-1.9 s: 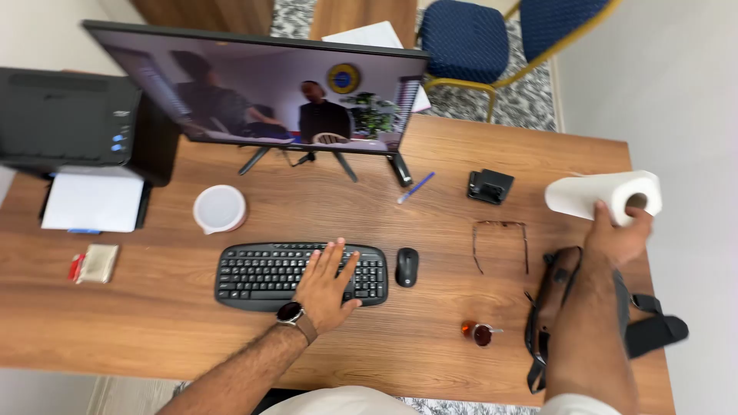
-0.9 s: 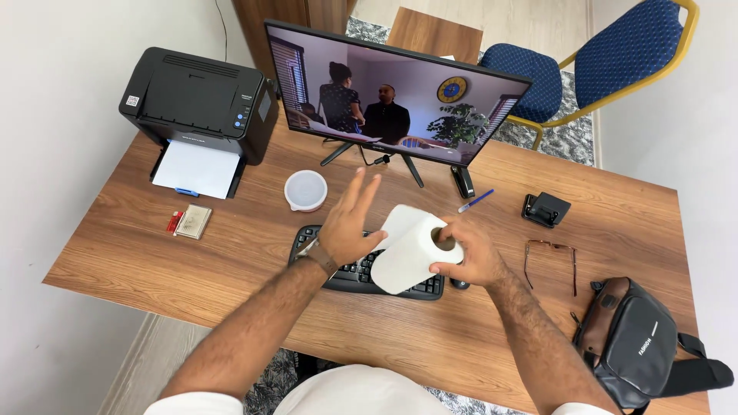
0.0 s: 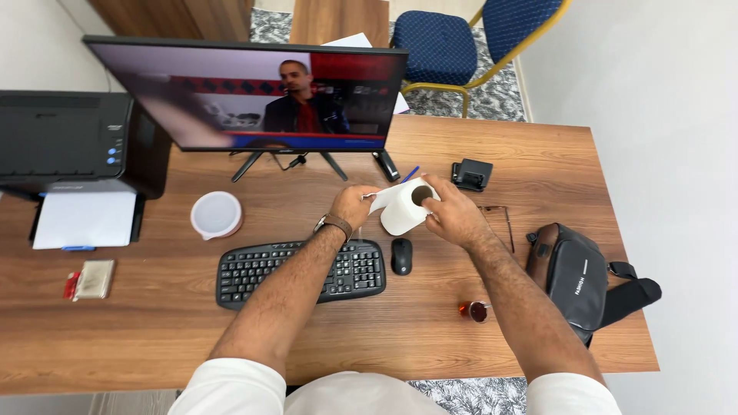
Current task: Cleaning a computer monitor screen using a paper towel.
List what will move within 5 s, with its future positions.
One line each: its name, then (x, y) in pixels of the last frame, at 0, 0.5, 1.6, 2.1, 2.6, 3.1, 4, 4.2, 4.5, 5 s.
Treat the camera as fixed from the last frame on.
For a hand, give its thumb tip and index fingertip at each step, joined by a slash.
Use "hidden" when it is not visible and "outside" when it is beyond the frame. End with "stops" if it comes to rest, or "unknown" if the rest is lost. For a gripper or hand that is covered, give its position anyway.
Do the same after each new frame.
white paper towel roll: (408, 206) (429, 204) (437, 203) (439, 204) (497, 159) (536, 170) (531, 185) stops
white paper towel sheet: (382, 198) (386, 197) (366, 182) (361, 186) (394, 199) (401, 185) (347, 223) (332, 235) (306, 252) (306, 263)
left hand: (374, 196)/(382, 192) (380, 188)/(380, 183) (406, 194)/(411, 177) (395, 198)/(391, 198) (386, 205)/(389, 204) (385, 181)/(384, 177) (315, 202)/(324, 195) (299, 210)/(305, 202) (263, 246)/(270, 235) (255, 246)/(264, 236)
right hand: (428, 219)/(428, 208) (451, 221)/(447, 204) (431, 223)/(448, 207) (439, 219)/(449, 206) (502, 172)/(517, 160) (533, 171)/(556, 163) (419, 227)/(369, 219) (356, 252)/(346, 239) (351, 253)/(331, 248) (370, 252)/(338, 232)

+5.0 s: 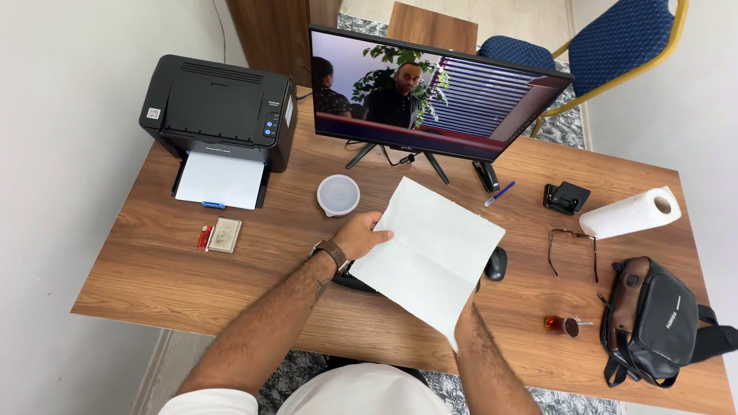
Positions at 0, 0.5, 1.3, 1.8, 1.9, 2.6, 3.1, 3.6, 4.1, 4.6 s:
white paper towel sheet: (429, 256) (451, 254) (505, 172) (575, 135) (574, 137) (406, 39) (349, 54) (339, 99) (332, 68) (334, 134)
left hand: (391, 234)/(393, 227) (404, 233)/(399, 225) (406, 208)/(397, 193) (420, 192)/(416, 165) (401, 188)/(398, 166) (307, 117)/(303, 103) (272, 19)/(308, 26) (266, 17)/(309, 23) (269, 22)/(296, 39) (266, 26)/(293, 39)
right hand: (491, 254)/(454, 232) (517, 250)/(481, 224) (570, 176)/(531, 147) (611, 174)/(583, 123) (610, 172)/(583, 120) (397, 89)/(398, 37) (340, 103)/(318, 57) (339, 131)/(316, 103) (322, 107)/(303, 69) (338, 153)/(319, 139)

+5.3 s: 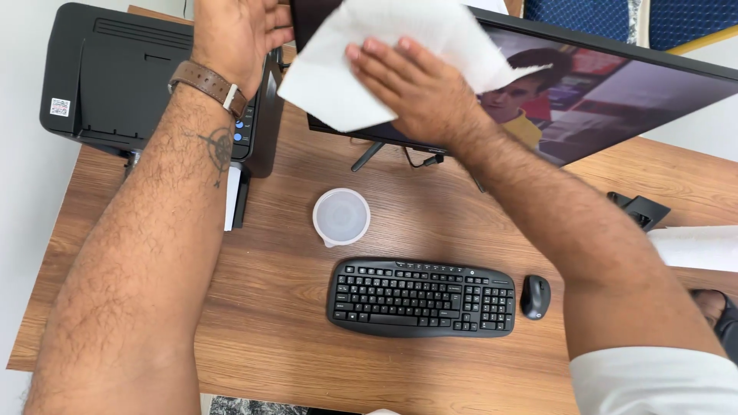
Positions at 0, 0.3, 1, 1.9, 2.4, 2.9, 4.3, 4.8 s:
white paper towel sheet: (392, 58) (408, 43) (405, 135) (477, 60) (430, 141) (462, 123) (494, 129) (576, 68)
left hand: outside outside outside/(270, 11) outside outside/(237, 14) unknown
right hand: (392, 95)/(352, 60) (400, 77)/(384, 30) (401, 160)/(381, 139) (448, 101)/(454, 43) (426, 172)/(405, 146) (458, 150)/(431, 130) (486, 156)/(464, 135) (546, 105)/(565, 45)

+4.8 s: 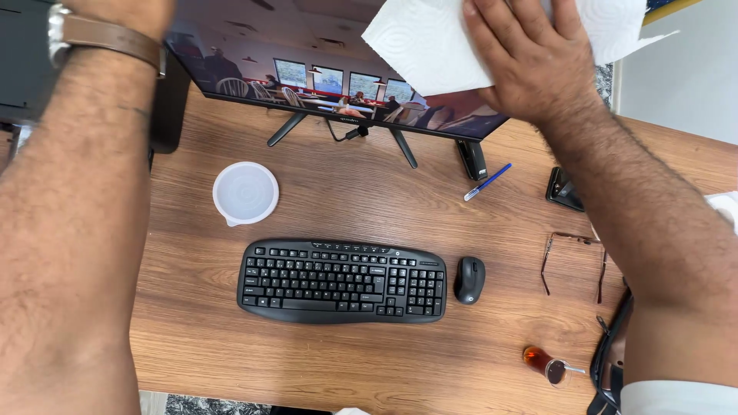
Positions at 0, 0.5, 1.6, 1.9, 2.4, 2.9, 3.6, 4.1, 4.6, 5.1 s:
white paper towel sheet: (496, 35) (435, 116) (463, 94) (451, 125) outside (554, 24) (463, 134) (411, 135) (338, 117) (237, 104)
right hand: (476, 78)/(476, 8) (428, 150)/(405, 121) (453, 135)/(434, 98) (451, 148)/(425, 127) (498, 79)/(510, 13) (492, 85)/(521, 26) (464, 162)/(437, 137) (409, 168)/(394, 132) (310, 165)/(295, 120) (225, 149)/(215, 98)

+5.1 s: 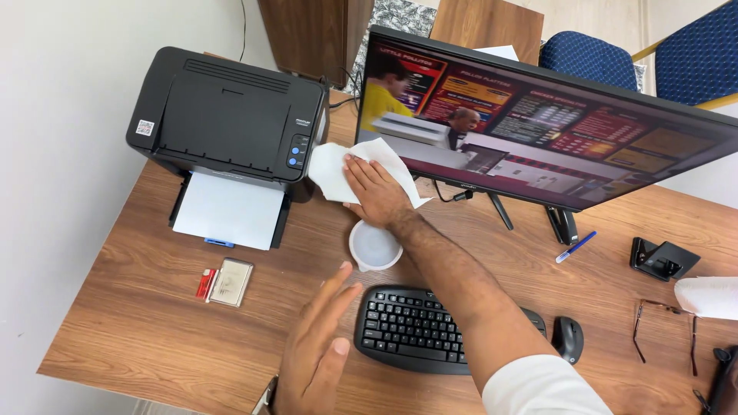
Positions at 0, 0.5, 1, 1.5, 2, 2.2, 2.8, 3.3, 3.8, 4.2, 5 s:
white paper towel sheet: (363, 172) (409, 185) (516, 212) (572, 206) (528, 212) (535, 196) (648, 149) (655, 110) (462, 77) (356, 49) (653, 153)
left hand: (344, 338)/(355, 286) (368, 349)/(381, 302) (461, 364)/(469, 318) (531, 374)/(540, 331) (537, 372)/(546, 331) (524, 370)/(532, 330) (496, 370)/(507, 329) (420, 373)/(433, 331) (363, 378)/(380, 333) (303, 375)/(321, 332) (388, 393)/(404, 352)
right hand: (347, 207)/(347, 166) (396, 218)/(395, 181) (495, 240)/(499, 206) (557, 230)/(576, 205) (556, 203)/(529, 195) (577, 188)/(544, 176) (649, 134)/(638, 139) (587, 116)/(629, 94) (405, 108)/(451, 49) (326, 82)/(334, 18) (623, 116)/(628, 103)

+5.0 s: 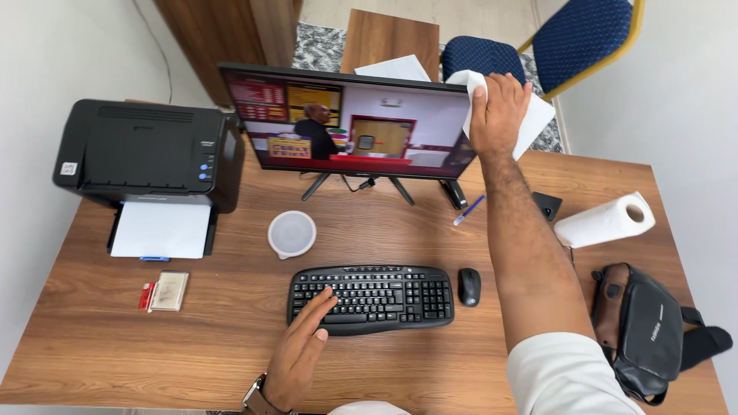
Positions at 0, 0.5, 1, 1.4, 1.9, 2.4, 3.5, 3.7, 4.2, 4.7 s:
white paper towel sheet: (507, 113) (474, 134) (480, 127) (457, 152) (459, 152) (443, 174) (487, 136) stops
left hand: (320, 330)/(333, 299) (396, 319)/(398, 279) (406, 317)/(403, 279) (411, 317)/(408, 281) (413, 316)/(409, 281) (416, 312)/(411, 279) (416, 314)/(411, 281) (414, 315)/(410, 281) (408, 316)/(405, 282) (406, 319)/(401, 285)
right hand: (477, 88)/(483, 78) (489, 131)/(480, 124) (492, 137)/(482, 128) (474, 147)/(466, 144) (474, 153)/(466, 149) (464, 175)/(447, 169) (509, 110)/(487, 105) (515, 106)/(490, 97) (530, 101)/(487, 94) (523, 104)/(490, 100)

